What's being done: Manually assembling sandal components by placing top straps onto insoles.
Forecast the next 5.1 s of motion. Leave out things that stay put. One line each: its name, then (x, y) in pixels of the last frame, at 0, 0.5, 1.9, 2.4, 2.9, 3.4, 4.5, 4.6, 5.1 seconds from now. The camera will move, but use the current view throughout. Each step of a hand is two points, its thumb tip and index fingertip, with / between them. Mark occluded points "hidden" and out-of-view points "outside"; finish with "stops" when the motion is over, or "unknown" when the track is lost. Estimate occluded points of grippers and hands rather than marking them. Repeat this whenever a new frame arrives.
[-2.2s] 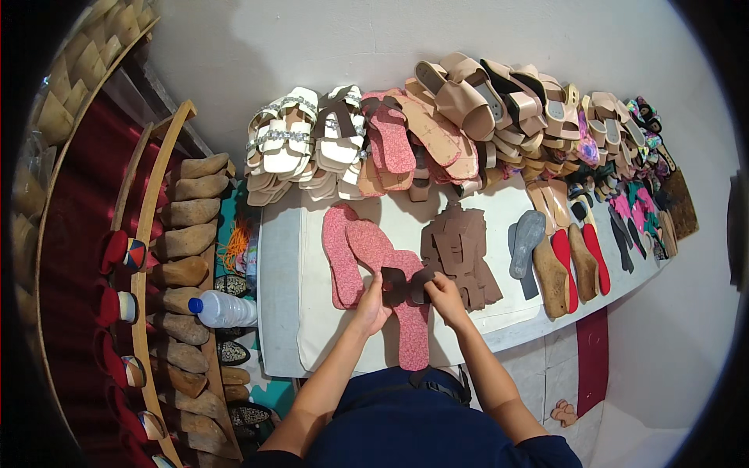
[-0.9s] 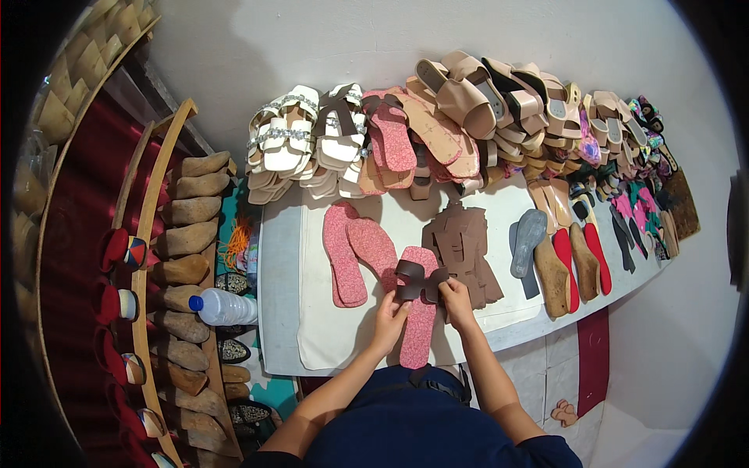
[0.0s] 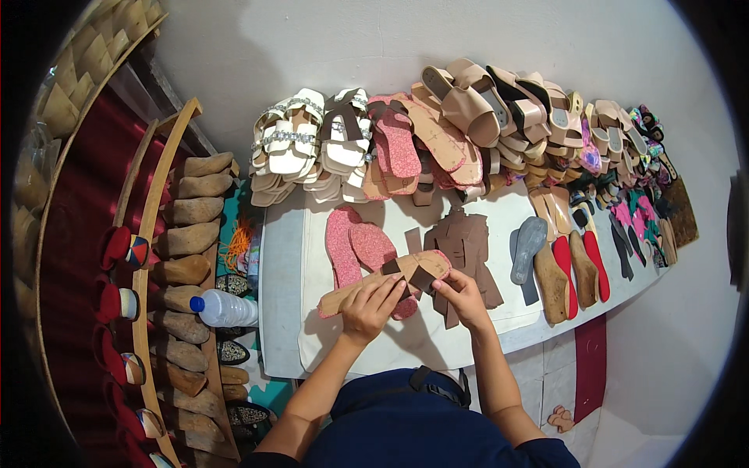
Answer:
pink insole with dark brown H-strap: (385, 282) (387, 287) (400, 309) (402, 308) stops
left hand: (386, 295)/(400, 281) (384, 305)/(383, 262) (404, 299)/(400, 283) stops
right hand: (435, 283)/(431, 275) (429, 288)/(425, 280) (436, 275)/(433, 268) (432, 277)/(435, 261) (431, 273)/(435, 259) (430, 278)/(436, 260) stops

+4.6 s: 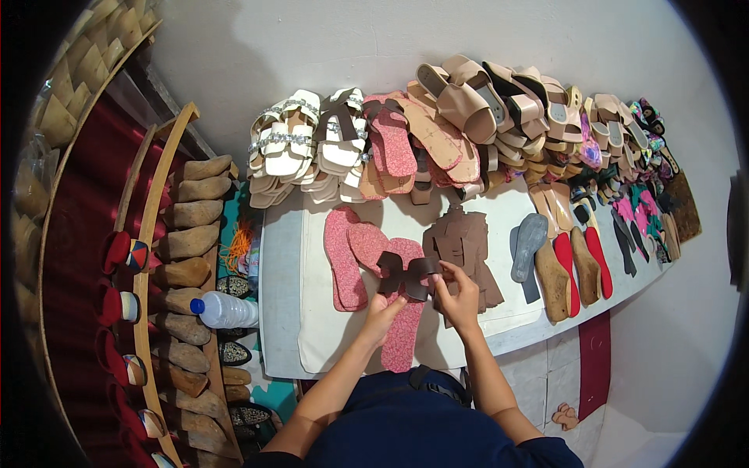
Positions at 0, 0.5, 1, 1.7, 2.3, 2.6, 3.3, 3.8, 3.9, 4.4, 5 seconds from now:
pink insole with dark brown H-strap: (404, 305) (405, 306) (398, 307) (397, 307) (403, 299) (423, 314) (431, 320) (422, 307) (422, 304) (425, 303) (431, 286)
left hand: (407, 298)/(404, 279) (408, 299)/(403, 280) (400, 300)/(386, 273) (400, 303)/(391, 279) (394, 297)/(401, 287) (415, 306)/(407, 289) (424, 321)/(430, 315) (416, 312)/(419, 303) (418, 310)/(420, 300) (418, 307)/(423, 297) (414, 297)/(413, 278)
right hand: (437, 276)/(441, 265) (435, 282)/(437, 265) (412, 298)/(410, 253) (419, 279)/(421, 243) (425, 300)/(421, 289) (449, 288)/(446, 269) (476, 314)/(460, 303) (460, 298)/(446, 291) (462, 298)/(447, 292) (462, 302)/(448, 296) (465, 272)/(445, 268)

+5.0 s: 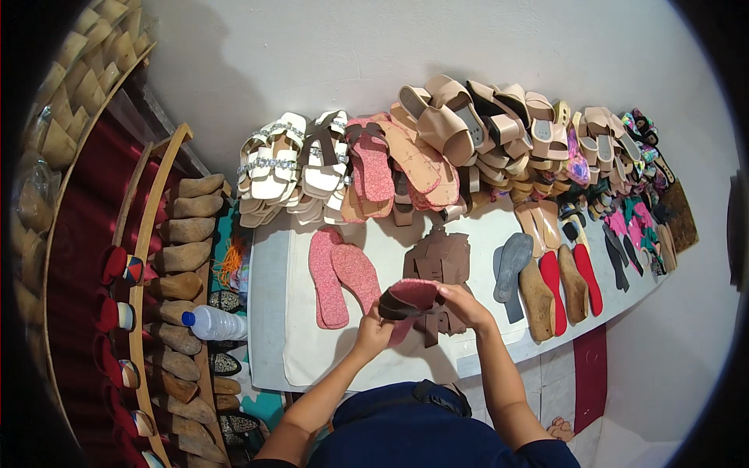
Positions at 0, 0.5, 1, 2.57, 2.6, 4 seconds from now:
pink insole with dark brown H-strap: (405, 308) (406, 314) (407, 321) (401, 320) (401, 321) (398, 332)
left hand: (390, 318)/(389, 300) (400, 309)/(396, 294) (402, 316)/(392, 299) (401, 327)/(381, 301) (401, 328)/(382, 303) (379, 350)/(378, 339)
right hand: (435, 295)/(418, 291) (432, 293)/(418, 278) (423, 296)/(416, 286) (414, 337)/(408, 329) (415, 338)/(408, 330) (412, 350)/(405, 337)

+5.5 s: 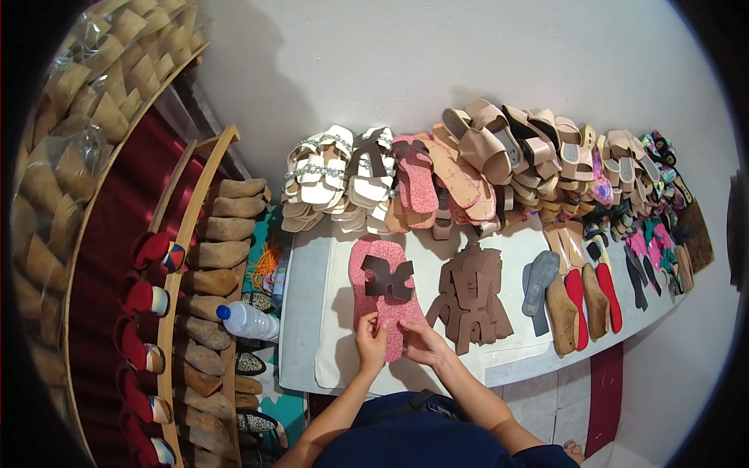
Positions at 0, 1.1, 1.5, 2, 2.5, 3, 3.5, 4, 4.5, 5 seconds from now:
pink insole with dark brown H-strap: (387, 300) (395, 290) (403, 293) (403, 298) (401, 299) (394, 299) (386, 307) (377, 322) (368, 329) (355, 319)
left hand: (387, 322)/(379, 314) (392, 314)/(385, 304) (400, 315)/(393, 305) (399, 318)/(394, 311) (399, 319)/(394, 313) (391, 318)/(387, 313) (380, 329)/(378, 318) (375, 343)/(369, 333) (363, 348)/(351, 342) (348, 346)/(343, 337)
right hand: (406, 319)/(402, 320) (418, 295)/(425, 283) (430, 289)/(431, 282) (417, 295)/(420, 287) (417, 298)/(414, 296) (414, 300)/(410, 302) (404, 324)/(404, 327) (397, 334)/(398, 337) (387, 339)/(385, 342) (370, 330)/(369, 336)

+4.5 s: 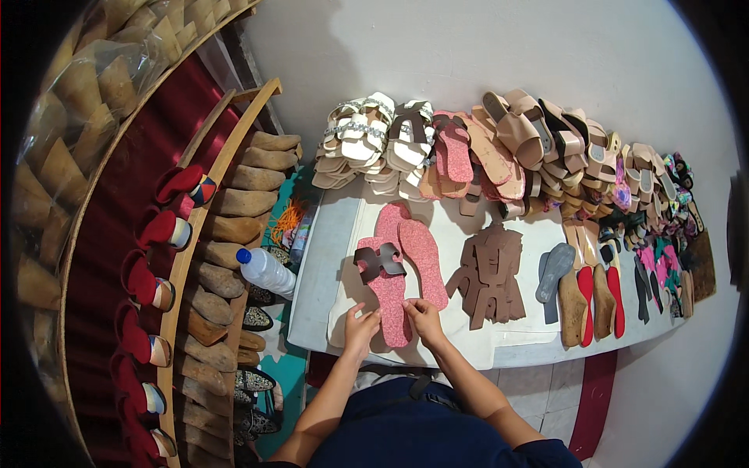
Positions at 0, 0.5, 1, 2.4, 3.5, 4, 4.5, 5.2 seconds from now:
pink insole with dark brown H-strap: (387, 290) (375, 279) (354, 250) (360, 245) stops
pink patterned insole: (424, 262) (424, 262) (424, 262) (439, 253) (427, 262) (438, 257) stops
left hand: (379, 311)/(366, 304) (363, 307)/(359, 298) (346, 276)/(325, 262) (402, 284)/(382, 261) (426, 261)/(431, 273) (430, 258)/(437, 264) (436, 263)/(438, 269) (437, 269)/(433, 276)
right hand: (403, 304)/(401, 308) (388, 293)/(385, 299) (368, 262)/(369, 268) (432, 263)/(452, 248) (432, 271)/(437, 263) (438, 268)/(442, 262) (442, 271)/(443, 264) (444, 274)/(442, 269)

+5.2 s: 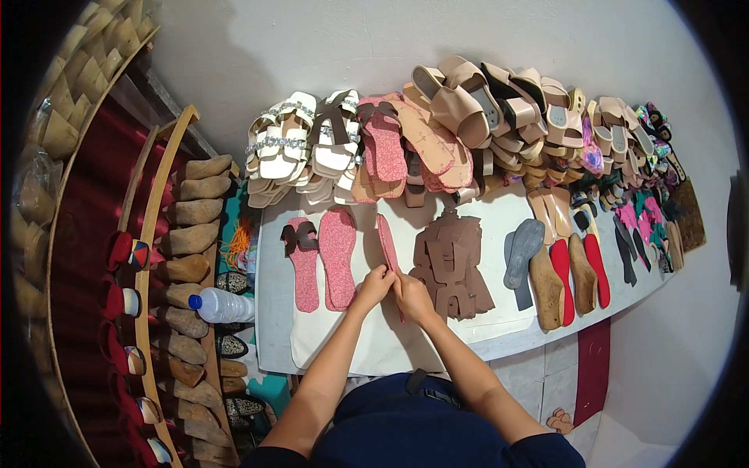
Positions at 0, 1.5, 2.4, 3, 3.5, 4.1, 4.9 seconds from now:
pink patterned insole: (392, 261) (420, 267) (399, 273) (401, 286) (390, 285) (392, 279) (387, 270)
pink patterned insole: (386, 259) (374, 267) (371, 251) stops
left hand: (391, 272)/(389, 278) (370, 269)/(359, 260) (386, 281)/(391, 276) (380, 289)/(408, 285) (369, 291)/(397, 283) (368, 283)/(399, 277) (363, 279)/(395, 271)
right hand: (397, 278)/(395, 271) (427, 272)/(420, 261) (401, 306)/(412, 289) (452, 276)/(466, 265) (476, 256)/(475, 248) (450, 285)/(453, 265) (452, 283)/(451, 283)

